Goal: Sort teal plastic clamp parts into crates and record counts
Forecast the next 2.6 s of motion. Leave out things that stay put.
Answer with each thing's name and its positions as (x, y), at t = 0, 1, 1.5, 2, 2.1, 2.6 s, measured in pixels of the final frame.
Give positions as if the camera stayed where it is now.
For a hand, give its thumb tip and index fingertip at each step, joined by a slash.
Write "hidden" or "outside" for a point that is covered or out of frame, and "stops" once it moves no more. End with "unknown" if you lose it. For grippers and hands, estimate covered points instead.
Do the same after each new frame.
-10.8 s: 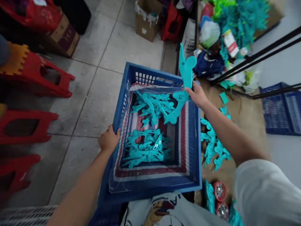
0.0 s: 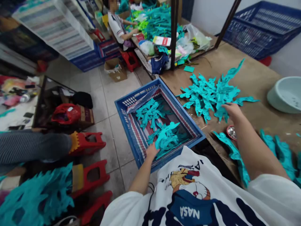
teal plastic clamp part: hidden (155, 114) (160, 124) (152, 127) (156, 129) (160, 120)
left hand: (161, 149)/(156, 143) (138, 148)/(130, 148) (137, 147)/(130, 145) (161, 149)/(158, 141) (160, 151)/(155, 140) (168, 148)/(167, 136)
right hand: (223, 106)/(225, 104) (157, 109)/(156, 107) (168, 128)/(169, 127) (155, 146)/(157, 143) (155, 149)/(158, 143) (166, 143)/(162, 139)

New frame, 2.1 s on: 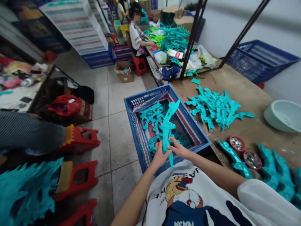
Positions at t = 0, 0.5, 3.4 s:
teal plastic clamp part: (167, 127) (174, 119) hidden
left hand: (171, 150)/(164, 139) (180, 147)/(177, 136) (171, 155)/(171, 152)
right hand: (168, 146)/(168, 142) (181, 141)/(173, 138) (165, 126)/(166, 125)

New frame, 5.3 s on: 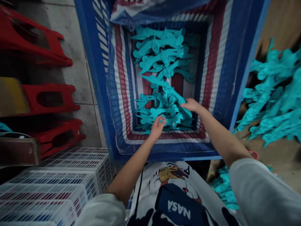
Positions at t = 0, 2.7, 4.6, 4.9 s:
left hand: (165, 119)/(165, 117) (180, 144)/(173, 126) (151, 79)/(147, 76) (158, 86)/(155, 81)
right hand: (180, 107)/(182, 106) (178, 160)/(192, 129) (217, 113)/(241, 99) (215, 112)/(231, 99)

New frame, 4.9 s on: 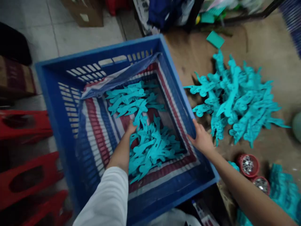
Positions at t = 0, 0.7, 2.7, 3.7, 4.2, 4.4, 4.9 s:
teal plastic clamp part: hidden hidden hidden (111, 132) (64, 162) (133, 135) hidden
left hand: (137, 125)/(134, 121) (139, 155)/(142, 144) unknown
right hand: (188, 133)/(193, 119) (184, 133)/(186, 122) (185, 113)/(194, 95) (131, 219)/(146, 166) (280, 217)/(246, 182) outside/(282, 137) (165, 143)/(164, 140)

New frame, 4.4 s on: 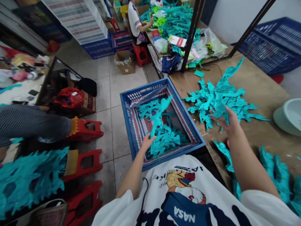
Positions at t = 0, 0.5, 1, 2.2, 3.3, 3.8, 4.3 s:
teal plastic clamp part: hidden hidden hidden hidden (167, 125) (172, 113) hidden
left hand: (156, 137)/(155, 135) (168, 156)/(167, 155) (162, 152)/(163, 153) (162, 152)/(162, 146) (167, 129)/(170, 130) (166, 129)/(162, 124) (162, 156)/(167, 152)
right hand: (224, 107)/(216, 107) (174, 129)/(174, 128) unknown

